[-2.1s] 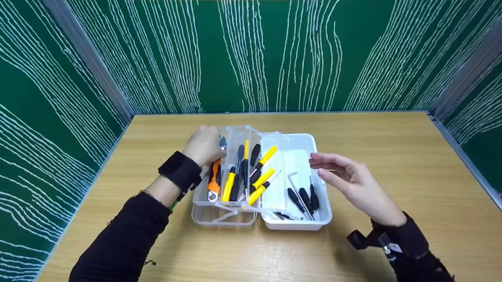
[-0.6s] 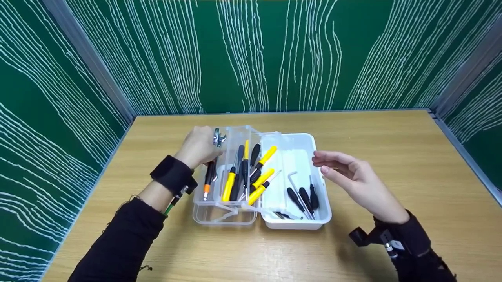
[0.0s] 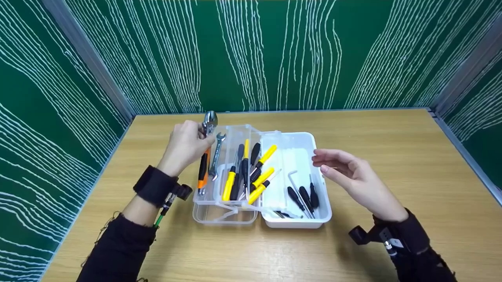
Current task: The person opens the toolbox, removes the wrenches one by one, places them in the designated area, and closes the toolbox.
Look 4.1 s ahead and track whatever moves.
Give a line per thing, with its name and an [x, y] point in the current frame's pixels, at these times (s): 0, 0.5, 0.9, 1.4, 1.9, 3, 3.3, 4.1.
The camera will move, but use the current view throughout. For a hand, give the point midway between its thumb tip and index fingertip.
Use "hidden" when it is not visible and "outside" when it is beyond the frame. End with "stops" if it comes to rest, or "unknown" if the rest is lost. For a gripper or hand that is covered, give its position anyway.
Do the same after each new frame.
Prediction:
adjustable wrench with orange and black handle: [206, 153] [211, 145] [222, 144] [235, 149] [247, 155] [270, 165] stops
left hand: [221, 137] [223, 129] [233, 129] [245, 133] [256, 138] [278, 151] [278, 150] [277, 145]
right hand: [326, 160] [320, 163] [310, 164] [295, 169] [283, 176] [275, 179] [277, 179] [281, 178]

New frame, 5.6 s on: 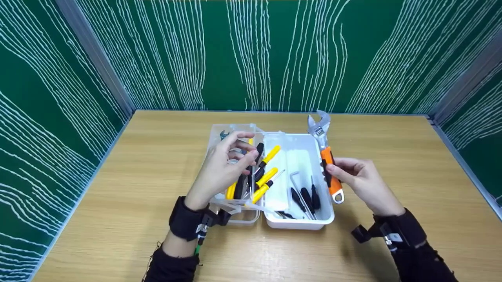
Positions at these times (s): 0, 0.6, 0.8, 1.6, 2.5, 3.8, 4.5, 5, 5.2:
adjustable wrench with orange and black handle: [327, 157] [345, 160] [352, 162] [372, 174] [381, 180] [379, 182] [379, 182] [375, 182] [374, 182]
left hand: [267, 144] [259, 141] [258, 141] [247, 136] [244, 135] [243, 134] [243, 135] [239, 134] [237, 134]
right hand: [334, 163] [352, 164] [359, 165] [379, 175] [395, 181] [391, 188] stops

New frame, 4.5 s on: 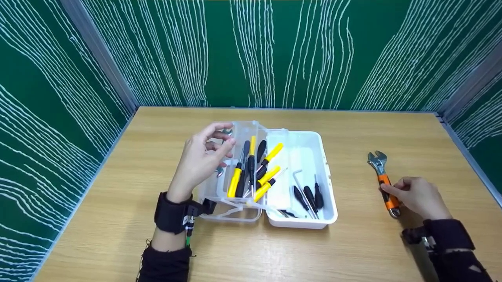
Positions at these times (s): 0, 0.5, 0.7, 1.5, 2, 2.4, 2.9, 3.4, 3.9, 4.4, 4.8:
left hand: [245, 133] [241, 132] [239, 132] [248, 138] [264, 149] [258, 149] [246, 141] [237, 138] [238, 133] [238, 130] [237, 129]
right hand: [398, 189] [396, 188] [398, 185] [362, 157] [327, 154] [317, 157] [310, 158] [301, 160] [295, 163] [285, 164] [283, 164]

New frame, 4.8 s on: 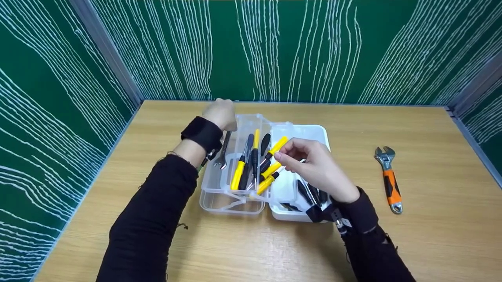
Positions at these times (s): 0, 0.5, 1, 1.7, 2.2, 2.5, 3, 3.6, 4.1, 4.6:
silver open-end wrench: [225, 144] [226, 144] [226, 144] [224, 143] [224, 143] [223, 141] [225, 131] [238, 124] [255, 129] [269, 139]
left hand: [241, 122] [243, 117] [243, 121] [243, 123] [243, 127] [243, 124] [246, 112] [257, 100] [270, 107] [282, 114]

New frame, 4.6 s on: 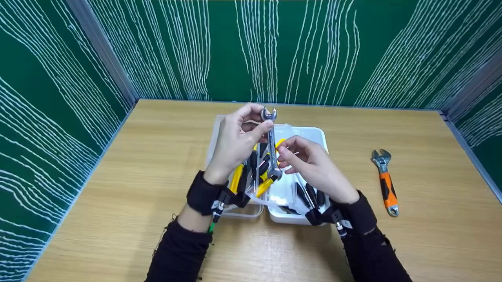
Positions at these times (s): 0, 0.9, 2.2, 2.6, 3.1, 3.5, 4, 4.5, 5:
silver open-end wrench: [271, 144] [277, 150] [302, 144] [322, 147] [347, 151] [366, 155] [382, 159] [400, 168] [409, 177]
left hand: [282, 117] [284, 125] [276, 132] [263, 136] [252, 141] [243, 139] [234, 137] [231, 136] [230, 136]
right hand: [288, 150] [288, 157] [314, 152] [332, 152] [358, 157] [376, 160] [392, 162] [408, 169] [419, 176]

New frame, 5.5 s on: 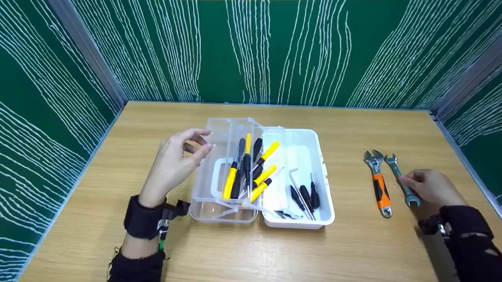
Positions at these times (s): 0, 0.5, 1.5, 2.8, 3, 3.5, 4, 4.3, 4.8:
left hand: [221, 140] [219, 139] [202, 141] [207, 195] [207, 193] [209, 188] [208, 175] [211, 166] [218, 162]
right hand: [411, 180] [408, 181] [377, 162] [329, 159] stops

